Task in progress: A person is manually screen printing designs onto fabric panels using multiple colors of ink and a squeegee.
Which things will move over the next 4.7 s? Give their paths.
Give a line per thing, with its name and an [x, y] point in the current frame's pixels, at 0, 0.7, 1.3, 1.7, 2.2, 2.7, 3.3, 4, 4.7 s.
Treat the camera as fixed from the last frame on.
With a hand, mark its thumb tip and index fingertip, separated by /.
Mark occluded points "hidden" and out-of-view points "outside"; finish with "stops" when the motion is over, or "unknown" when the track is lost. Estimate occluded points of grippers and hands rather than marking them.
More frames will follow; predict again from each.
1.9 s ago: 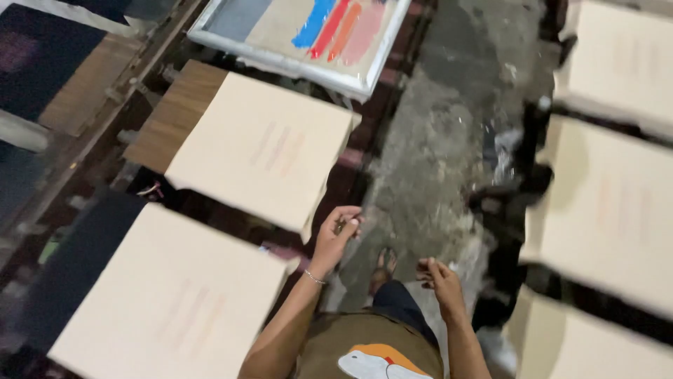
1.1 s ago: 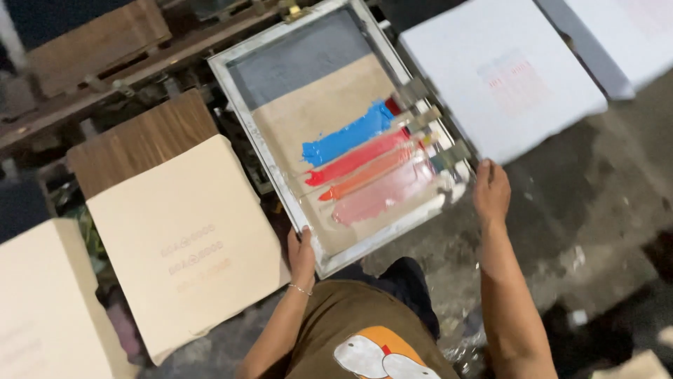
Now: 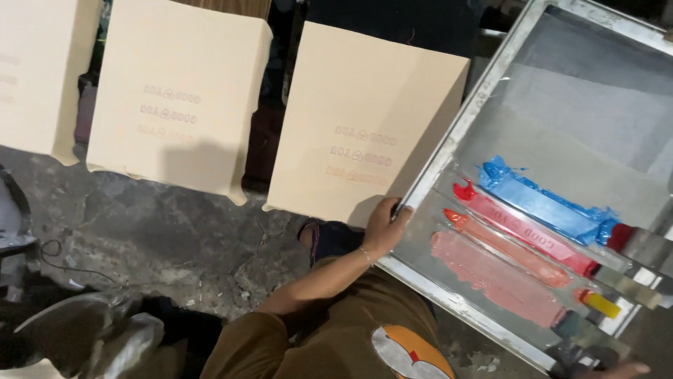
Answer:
aluminium screen printing frame: [563, 179] [382, 112] [372, 100] [379, 99] [368, 87] [347, 80] [355, 80] stops
wide squeegee with red blade: [641, 244] [641, 244] [641, 244] [641, 244] [466, 141] [378, 120] [397, 132] [442, 131] [378, 132]
left hand: [410, 207]/[409, 206] [269, 168]/[271, 171] [272, 159]/[261, 168] [265, 155]/[264, 164] [271, 158]/[272, 167] [278, 154]/[280, 165] [277, 155]/[277, 163] stops
right hand: [572, 345]/[628, 346] [486, 229]/[472, 254] [471, 229]/[452, 247] [488, 175]/[508, 163] [448, 127]/[463, 127] [359, 108]/[353, 112] [381, 115]/[377, 126] [434, 122]/[421, 122] [371, 114]/[372, 124]

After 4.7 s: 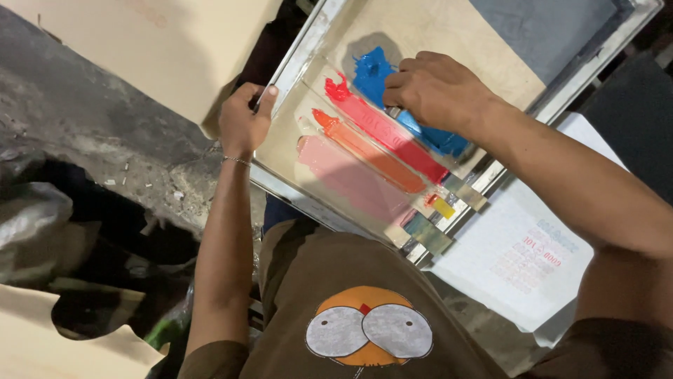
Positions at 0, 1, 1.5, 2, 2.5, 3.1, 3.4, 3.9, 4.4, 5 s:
aluminium screen printing frame: [442, 82] [444, 75] [439, 81] [424, 85] [427, 80] [414, 88] [418, 88] [438, 86] [438, 74] [440, 81]
wide squeegee with red blade: [399, 108] [386, 84] [398, 108] [441, 137] [489, 136] [500, 156] stops
narrow grey metal squeegee: [464, 192] [464, 192] [464, 192] [464, 192] [464, 192] [457, 189] [457, 187] [352, 118] [359, 116] [428, 168]
left hand: [273, 88]/[266, 93] [273, 87]/[268, 91] [272, 86]/[267, 93] [268, 81]/[265, 91] [267, 77]/[263, 84] [263, 84]/[258, 92] [266, 83]/[263, 92] [287, 82]/[279, 93] stops
right hand: [408, 95]/[404, 107] [384, 74]/[384, 82] [408, 96]/[400, 106] [449, 127]/[433, 128] [478, 136]/[491, 122] [463, 190]/[483, 197] [453, 186]/[473, 189] [393, 115]/[364, 102] [403, 107]/[377, 106] [448, 171]/[440, 162]

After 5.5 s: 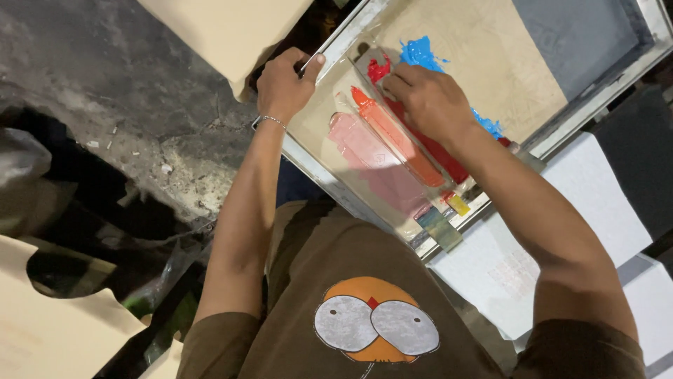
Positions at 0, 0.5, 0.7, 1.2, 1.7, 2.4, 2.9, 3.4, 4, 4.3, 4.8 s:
aluminium screen printing frame: [473, 74] [465, 87] [465, 87] [469, 77] [460, 86] [438, 89] [434, 90] [448, 95] [476, 81] [477, 82] [472, 84]
narrow grey metal squeegee: [387, 88] [438, 146] [456, 164] [393, 93] [444, 152] [486, 192] [491, 194] [491, 194] hidden hidden hidden
small yellow squeegee: [457, 204] [457, 204] [457, 204] [457, 204] [457, 204] [457, 204] [455, 205] [433, 158] [376, 117] [392, 132] [432, 171]
left hand: [322, 56]/[307, 68] [318, 57]/[305, 69] [320, 57]/[305, 66] [319, 57]/[305, 70] [315, 55]/[301, 63] [297, 54]/[291, 66] [292, 57]/[286, 73] [307, 67]/[297, 76] [335, 57]/[320, 62] [333, 52]/[318, 65] [330, 51]/[313, 67]
right hand: [408, 91]/[391, 89] [456, 149]/[435, 145] [458, 170]/[454, 165] [415, 99]/[398, 96] [472, 162]/[448, 158] [465, 192]/[483, 194] [433, 212]/[445, 223] [413, 169]/[434, 156] [382, 101]/[383, 111] [407, 110]/[407, 127] [456, 154]/[445, 171]

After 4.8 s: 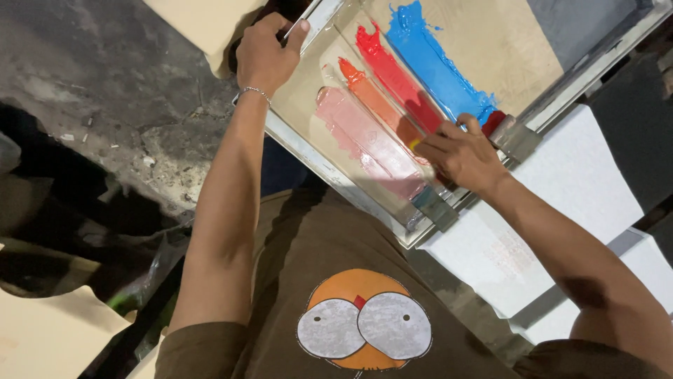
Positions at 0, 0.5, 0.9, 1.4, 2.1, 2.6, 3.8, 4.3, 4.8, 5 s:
aluminium screen printing frame: [457, 55] [455, 52] [454, 56] [457, 55] [456, 55] [454, 55] [448, 65] [431, 69] stops
small yellow squeegee: [416, 145] [365, 95] [383, 109] [428, 157] [382, 114] [412, 148] [427, 159] [443, 184] [455, 185] [455, 185]
left hand: [306, 22]/[289, 41] [305, 23]/[290, 34] [305, 24]/[291, 38] [305, 22]/[290, 36] [305, 23]/[291, 38] [305, 26]/[290, 36] [297, 24]/[283, 40] [280, 31]/[273, 45] stops
right hand: [442, 130]/[431, 148] [374, 89]/[368, 91] [394, 95]/[397, 111] [440, 148]/[432, 154] [416, 104]/[409, 123] [438, 135]/[422, 144] [440, 152]/[427, 155] [427, 196]/[442, 199] [423, 213]/[447, 218] [417, 213]/[428, 216]

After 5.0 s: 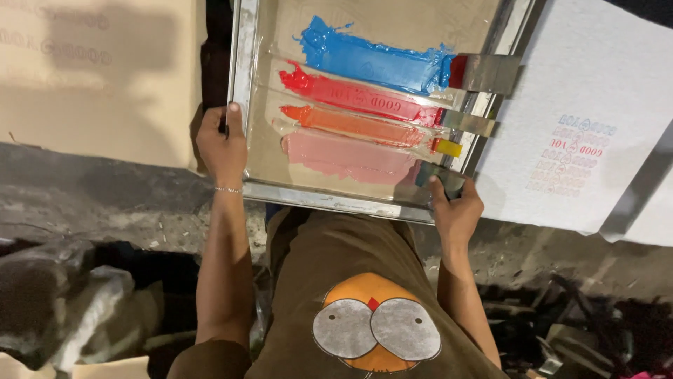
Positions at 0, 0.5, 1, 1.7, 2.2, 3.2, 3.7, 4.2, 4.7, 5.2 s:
aluminium screen printing frame: [379, 47] [390, 29] [397, 20] [401, 21] [398, 18] [390, 14] [288, 88] [319, 65] [404, 15] [406, 18]
green-grey squeegee: [440, 178] [357, 165] [308, 147] [409, 168] [307, 144] [298, 142] [306, 140] [312, 137] [319, 135] [353, 155]
left hand: [228, 103]/[234, 114] [247, 89]/[246, 96] [259, 73]/[253, 76] [253, 75]/[250, 86] [255, 74]/[249, 80] [265, 78]/[264, 72] [233, 30]/[233, 21] outside [268, 66]/[264, 72] [257, 71]/[250, 77]
right hand: [437, 179]/[451, 176] [367, 162]/[368, 147] [347, 111]/[311, 131] [441, 154]/[417, 152] [342, 124]/[320, 129] [336, 127]/[319, 120] unknown

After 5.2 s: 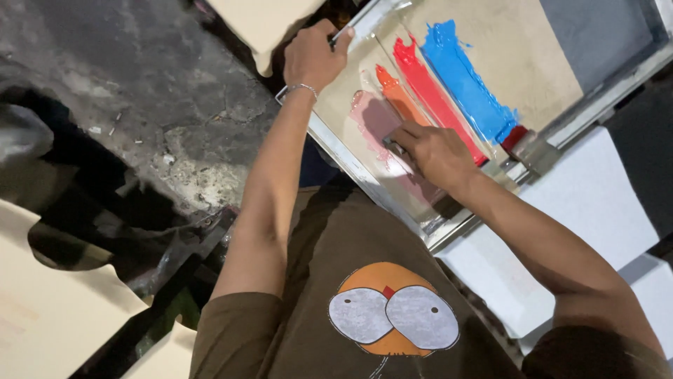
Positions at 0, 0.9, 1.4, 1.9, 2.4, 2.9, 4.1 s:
aluminium screen printing frame: [486, 76] [475, 78] [468, 83] [466, 63] [493, 21] [500, 20] [468, 7]
green-grey squeegee: [394, 143] [430, 195] [446, 211] [433, 219] [421, 203] [418, 193] [408, 176]
left hand: [350, 31]/[334, 34] [334, 28]/[321, 39] [342, 39]/[325, 55] [293, 16]/[283, 28] outside outside outside
right hand: [406, 147]/[394, 138] [428, 201]/[436, 195] [447, 211]/[451, 212] [435, 225]/[443, 227] [421, 206]/[423, 206] [420, 196]/[418, 195] [408, 175]/[413, 178]

